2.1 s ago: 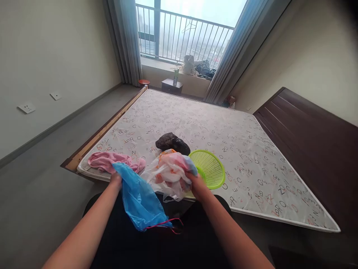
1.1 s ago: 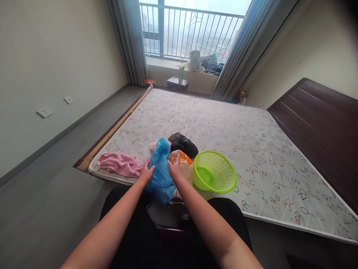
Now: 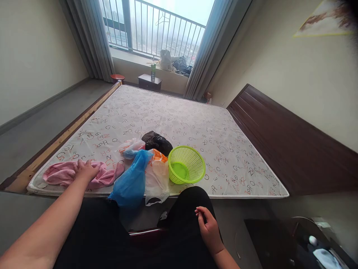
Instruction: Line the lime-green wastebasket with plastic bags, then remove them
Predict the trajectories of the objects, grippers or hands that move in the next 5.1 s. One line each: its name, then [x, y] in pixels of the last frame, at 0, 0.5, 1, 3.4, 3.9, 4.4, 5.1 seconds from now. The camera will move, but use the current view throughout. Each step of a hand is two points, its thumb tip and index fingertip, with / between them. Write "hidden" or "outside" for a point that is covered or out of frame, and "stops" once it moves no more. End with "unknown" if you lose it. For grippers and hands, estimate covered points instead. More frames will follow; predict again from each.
blue drawstring plastic bag: [132, 182] [136, 181] [168, 211] [200, 163] [207, 147] [210, 151] [193, 159]
right hand: [199, 213]/[196, 210] [200, 213]/[195, 211] [168, 214]/[174, 188] [203, 166]/[201, 169] [236, 125]/[232, 126] [219, 156]/[219, 158] [194, 182]/[190, 184]

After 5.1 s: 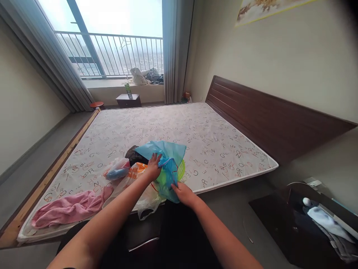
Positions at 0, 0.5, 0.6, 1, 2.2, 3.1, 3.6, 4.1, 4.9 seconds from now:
blue drawstring plastic bag: [166, 163] [173, 179] [177, 175] [166, 171] [162, 185] [164, 182] [169, 186] [164, 182] [164, 176]
lime-green wastebasket: [171, 173] [171, 173] [171, 173] [171, 173] [163, 181] [162, 182] [164, 187] [162, 184] [164, 177]
left hand: [161, 166]/[163, 156] [171, 167]/[170, 167] unknown
right hand: [170, 183]/[169, 187] [188, 179]/[183, 179] [195, 172]/[191, 172] [187, 171]/[185, 171] [171, 163]/[170, 166] [170, 174]/[170, 173] [158, 182]/[160, 182] [162, 183]/[157, 181] [188, 198]/[185, 195]

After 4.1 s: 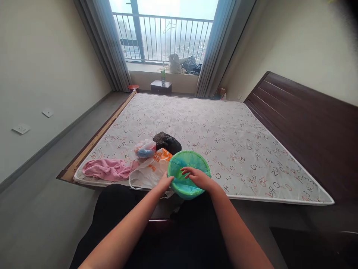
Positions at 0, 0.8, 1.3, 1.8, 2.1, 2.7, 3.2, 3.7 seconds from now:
small translucent bag with colorful contents: [145, 149] [148, 148] [158, 123] [188, 165] stops
left hand: [176, 176]/[173, 171] [152, 156]/[148, 149] [152, 126]/[150, 129] [199, 172]/[197, 172] [180, 165]/[182, 163] [133, 176]/[134, 175] [140, 174]/[141, 176] [149, 173]/[150, 176]
right hand: [188, 174]/[183, 170] [210, 197]/[207, 192] [210, 193]/[207, 190] [213, 195]/[209, 192] [212, 194]/[208, 192] [200, 189]/[202, 177] [197, 190]/[199, 176] [196, 190]/[198, 175]

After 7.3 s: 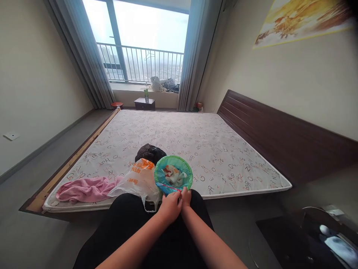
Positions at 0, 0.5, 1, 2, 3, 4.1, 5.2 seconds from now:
blue drawstring plastic bag: [173, 178] [163, 181] [156, 188] [157, 190] [156, 189] [159, 193] [161, 193]
lime-green wastebasket: [173, 177] [164, 181] [155, 188] [155, 190] [155, 189] [157, 193] [159, 193]
left hand: [181, 199]/[183, 196] [163, 193]/[160, 184] [149, 194]/[152, 193] stops

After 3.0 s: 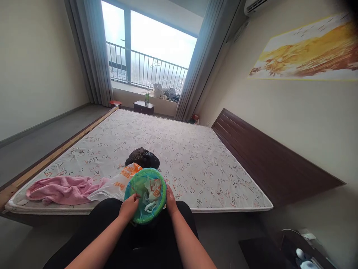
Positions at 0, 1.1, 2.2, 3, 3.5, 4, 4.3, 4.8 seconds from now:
blue drawstring plastic bag: [145, 197] [147, 201] [149, 202] [152, 205] [156, 204] [153, 208] [158, 204] [159, 197]
lime-green wastebasket: [145, 197] [147, 201] [149, 202] [150, 205] [154, 204] [154, 190] stops
right hand: [168, 188]/[165, 182] [168, 190]/[168, 190] unknown

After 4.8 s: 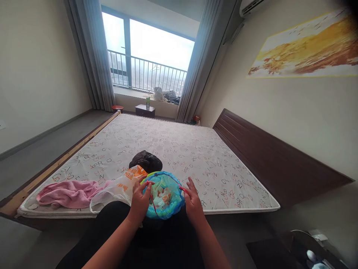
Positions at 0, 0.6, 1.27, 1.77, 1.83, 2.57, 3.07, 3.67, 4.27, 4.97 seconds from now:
blue drawstring plastic bag: [163, 197] [159, 204] [158, 202] [159, 202] [159, 202] [159, 201] [160, 204] stops
left hand: [151, 183]/[154, 184] [177, 202]/[174, 214] [180, 210]/[182, 223] unknown
right hand: [185, 190]/[179, 188] [176, 209]/[177, 208] [177, 217]/[174, 220] [177, 214]/[174, 218] [177, 213]/[174, 217] [177, 209]/[176, 212] [192, 194]/[192, 198] [185, 200]/[180, 195] [180, 206]/[176, 209] [184, 204]/[180, 207]

